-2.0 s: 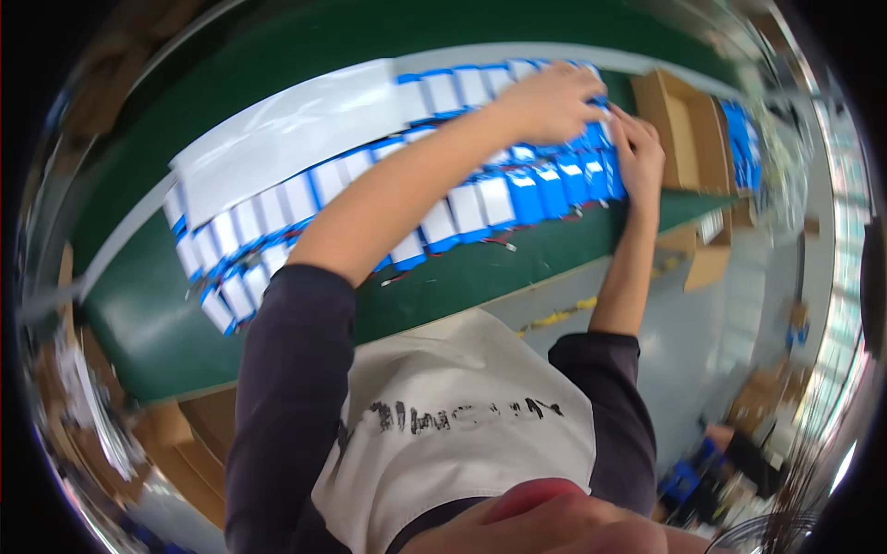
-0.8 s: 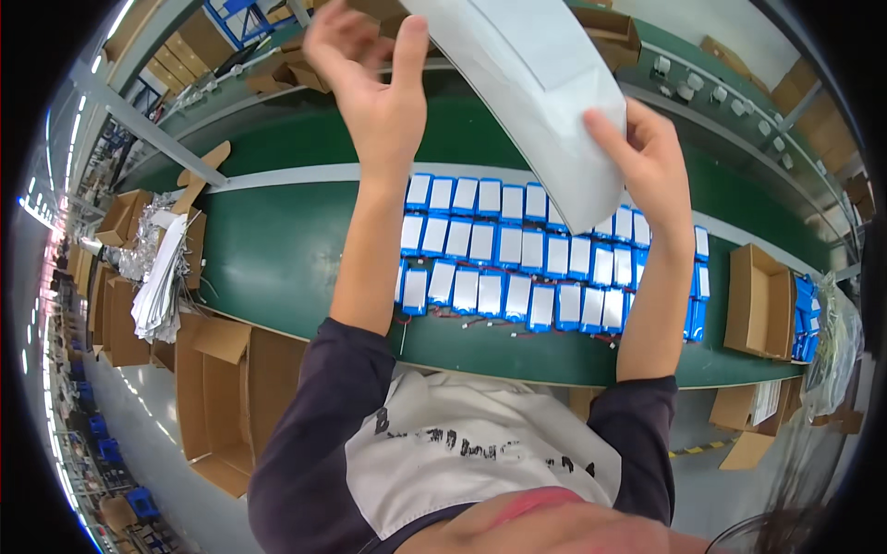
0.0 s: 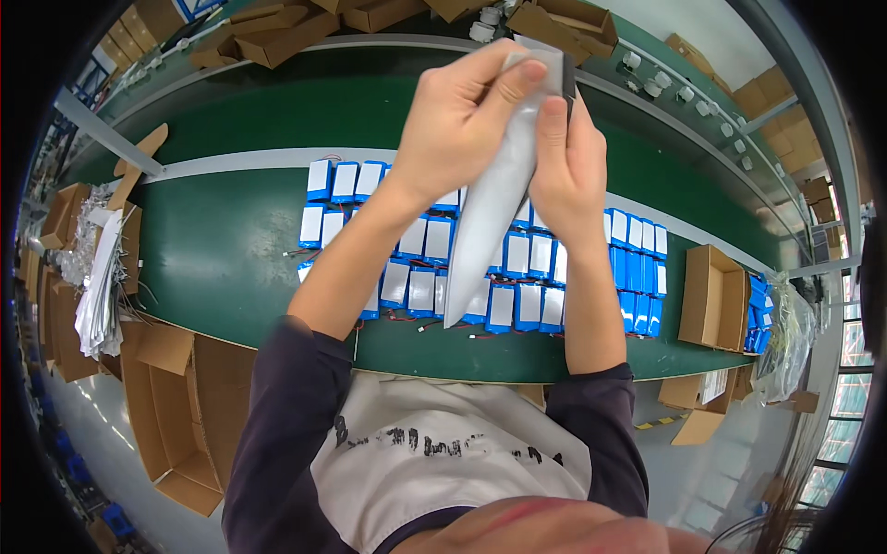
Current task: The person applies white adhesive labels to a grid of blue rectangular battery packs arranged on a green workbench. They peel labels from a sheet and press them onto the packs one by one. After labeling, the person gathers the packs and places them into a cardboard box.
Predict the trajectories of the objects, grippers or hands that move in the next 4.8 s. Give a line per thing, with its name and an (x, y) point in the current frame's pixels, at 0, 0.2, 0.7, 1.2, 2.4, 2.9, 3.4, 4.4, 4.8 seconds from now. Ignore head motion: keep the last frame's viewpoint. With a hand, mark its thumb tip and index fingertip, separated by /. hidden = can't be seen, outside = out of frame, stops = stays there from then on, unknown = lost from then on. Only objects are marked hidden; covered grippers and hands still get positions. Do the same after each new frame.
long glossy white backing sheet: (496, 187) (504, 178) (414, 170) (378, 226) stops
white label strip with dark underside: (567, 104) (573, 117) (658, 116) (667, 295) (667, 316) (672, 301) (653, 281) (653, 278) (677, 290)
small white label piece: (477, 79) (465, 94) (438, 132) (388, 204) hidden hidden hidden hidden hidden
left hand: (541, 76)/(543, 82) (529, 63)/(539, 67) (405, 22)/(416, 24) (393, 85)/(402, 45) (629, 320)/(654, 317) (620, 323)/(641, 317) (615, 272)/(634, 257) (603, 274)/(627, 263) (609, 272)/(629, 266)
right hand: (535, 100)/(527, 71) (566, 96)/(543, 68) (684, 105)/(648, 62) (662, 303)/(673, 278) (655, 319)/(665, 292) (650, 295)/(662, 272) (630, 280)/(642, 251) (630, 278)/(641, 258) (653, 293)/(659, 265)

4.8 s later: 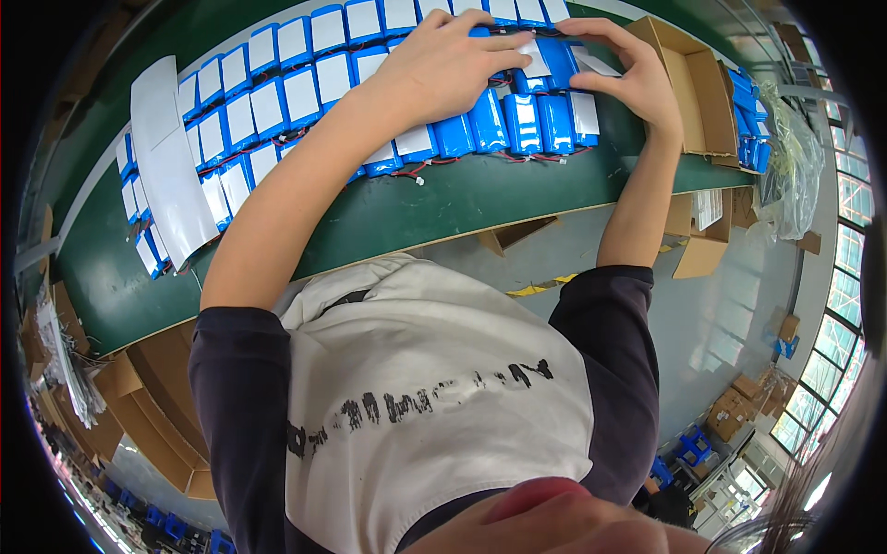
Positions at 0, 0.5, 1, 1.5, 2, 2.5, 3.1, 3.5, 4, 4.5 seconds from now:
long glossy white backing sheet: (169, 163) (169, 163) (169, 163) (169, 163) (169, 163) (187, 156) (138, 216) (145, 233) (176, 245) (224, 238)
white label strip with dark underside: (595, 62) (571, 52) (563, 53) (557, 57) (553, 60) stops
small white label piece: hidden hidden hidden hidden hidden (167, 118) (135, 179) (166, 229) (183, 243) (283, 222)
left hand: (488, 69)/(517, 55) (487, 82)/(530, 72) (493, 50)/(537, 26) (509, 69)/(548, 57) (507, 74)/(545, 68) (177, 167)/(136, 165) (147, 258)/(128, 197) (151, 252)/(170, 246) (174, 266)/(193, 247) (167, 253)/(186, 230)
right hand: (567, 81)/(561, 40) (547, 66)/(560, 32) (536, 76)/(552, 34) (536, 86)/(544, 38) (562, 74)/(562, 49) (577, 30)/(558, 23) (154, 219)/(109, 208) (184, 253)/(140, 246) (216, 280)/(183, 280) (306, 231)/(275, 241)

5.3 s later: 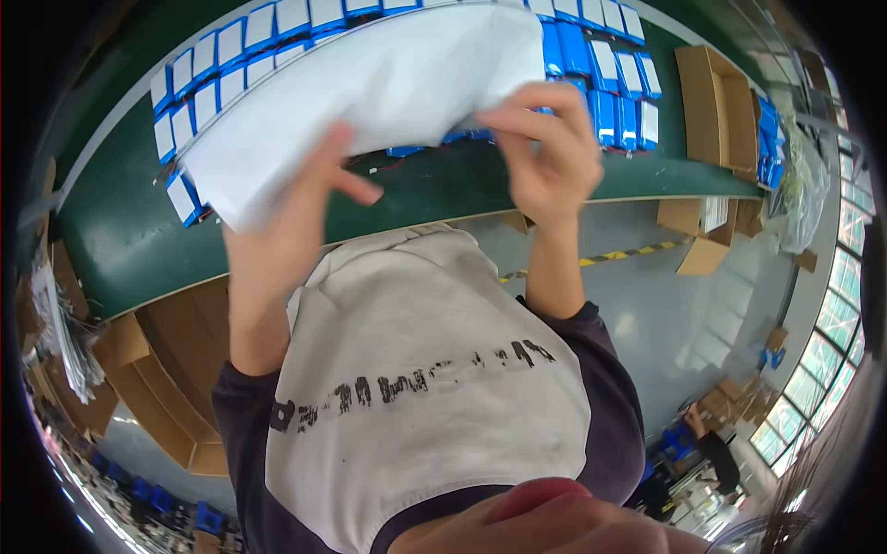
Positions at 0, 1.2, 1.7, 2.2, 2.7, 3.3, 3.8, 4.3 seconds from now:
long glossy white backing sheet: (358, 94) (354, 39) (354, 39) (354, 39) (354, 39) hidden (61, 305) hidden
small white label piece: (471, 125) (610, 114) (636, 124) (627, 122) (626, 118) hidden hidden hidden
left hand: (340, 141)/(331, 120) (573, 138)/(598, 123) (574, 132)/(593, 119) (576, 134)/(611, 129) (477, 75)/(517, 31) (89, 154)/(81, 130) (70, 320)/(72, 317) unknown
right hand: (485, 139)/(490, 125) (620, 102)/(605, 89) (651, 116)/(636, 73) (626, 110)/(619, 73) (636, 98)/(638, 85) (659, 94)/(661, 72) (663, 99)/(665, 79) (675, 112)/(673, 91)

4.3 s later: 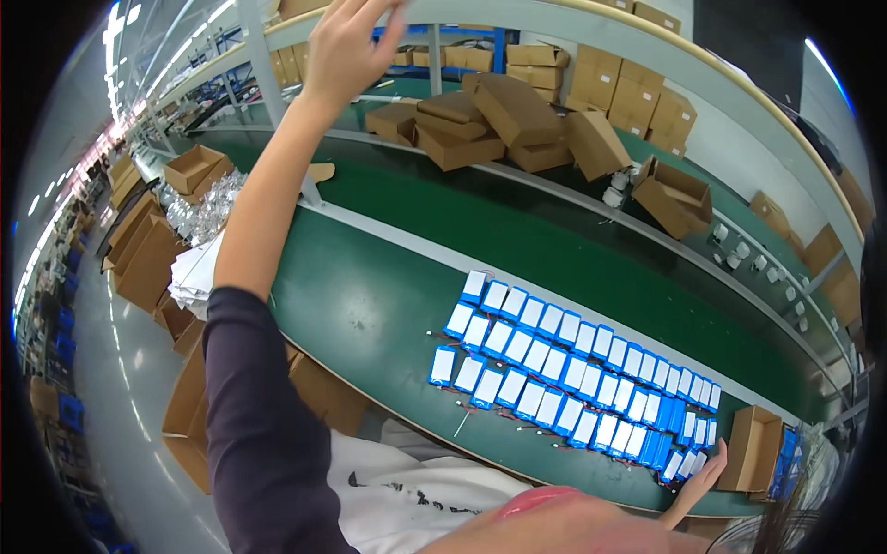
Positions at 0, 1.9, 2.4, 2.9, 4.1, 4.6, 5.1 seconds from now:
white sheet of adhesive labels: hidden hidden hidden (534, 409) (508, 400) (496, 401) (514, 396)
right hand: (718, 456)/(723, 440) (781, 533)/(788, 525) outside (547, 475)/(569, 444) (539, 380)/(523, 371) (512, 377)/(517, 362) (519, 390)/(526, 382)

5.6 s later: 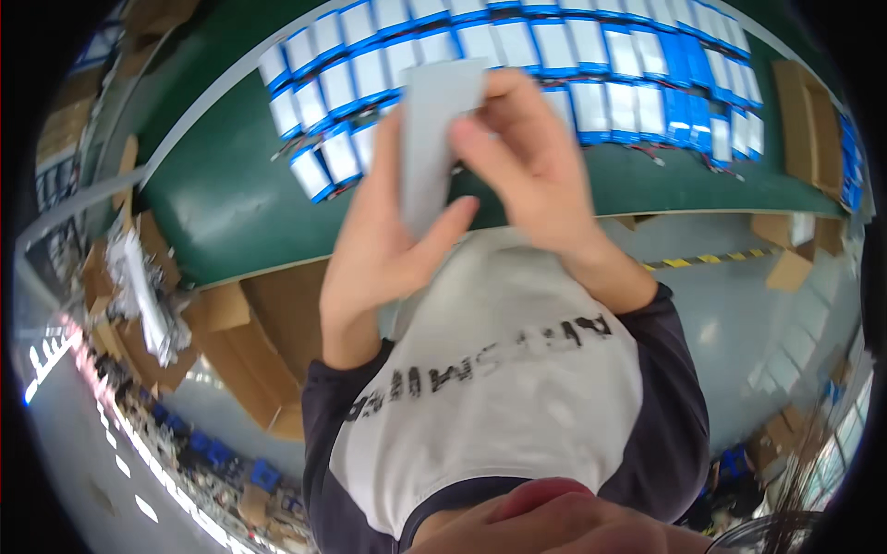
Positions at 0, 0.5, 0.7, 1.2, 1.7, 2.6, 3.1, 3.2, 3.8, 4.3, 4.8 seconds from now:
white sheet of adhesive labels: (438, 145) (433, 165) (444, 153) (450, 154) (307, 152) (269, 125) stops
long white label strip: hidden hidden hidden (504, 130) (680, 135) (698, 56) (706, 63) (702, 60) (702, 95) (733, 80) (730, 125)
left hand: (453, 203)/(413, 104) (437, 225)/(420, 130) (424, 226)/(413, 142) (429, 218)/(408, 121) (296, 184)/(261, 146) (656, 75)/(667, 51) (661, 86)/(683, 64) (662, 85)/(686, 62) (664, 115)/(680, 93) (670, 145)/(694, 129) (687, 140)/(698, 126)
right hand: (451, 137)/(449, 103) (476, 150)/(454, 118) (469, 165)/(451, 129) (495, 200)/(480, 126) (694, 97)/(683, 95) (697, 34)/(691, 2) (703, 49)/(688, 16) (704, 42)/(688, 10) (711, 113)/(696, 81) (739, 77)/(734, 49) (748, 107)/(754, 76)

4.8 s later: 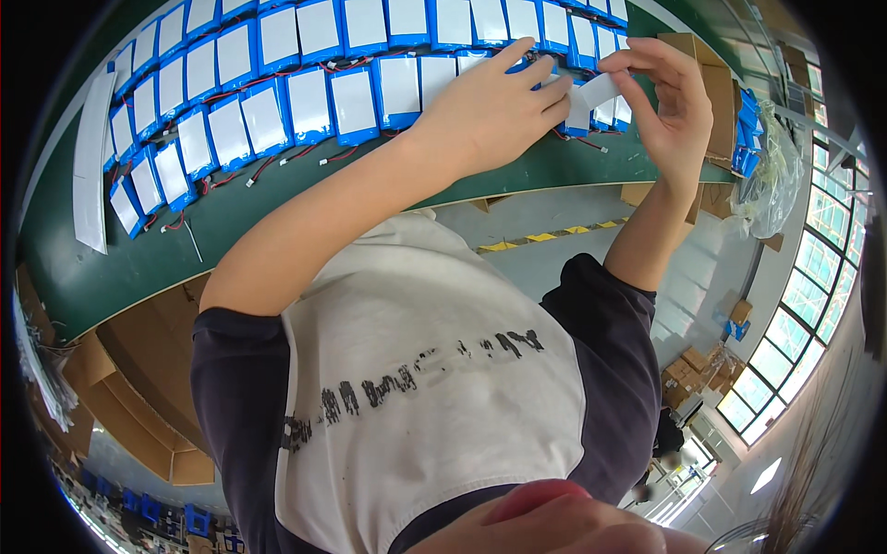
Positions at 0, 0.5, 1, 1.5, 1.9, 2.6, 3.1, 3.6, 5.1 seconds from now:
long white label strip: (593, 94) (529, 101) hidden hidden hidden hidden hidden hidden hidden
pair of blue battery packs: (614, 104) (614, 104) (614, 104) (569, 108) (585, 133) (707, 89) stops
pair of blue battery packs: hidden hidden hidden (524, 100) (524, 100) (554, 98) (516, 124) (526, 97) hidden
stack of blue battery packs: (136, 198) (136, 198) (136, 198) (152, 189) (177, 197) (180, 208) (168, 223) (103, 206) hidden
left hand: (539, 115)/(554, 100) (451, 184)/(487, 155) (484, 153)/(514, 118) (178, 205)/(138, 159) (205, 217)/(163, 163) (215, 210)/(176, 160) (205, 220)/(159, 174) (70, 279)/(86, 131) (162, 125)/(157, 80)
right hand: (619, 75)/(632, 41) (533, 81)/(505, 66) (520, 56)/(518, 48) (553, 135)/(584, 85) (550, 149)/(592, 104) (527, 122)/(553, 56) (477, 153)/(507, 91) (504, 120)/(531, 75) (555, 59)/(571, 7)

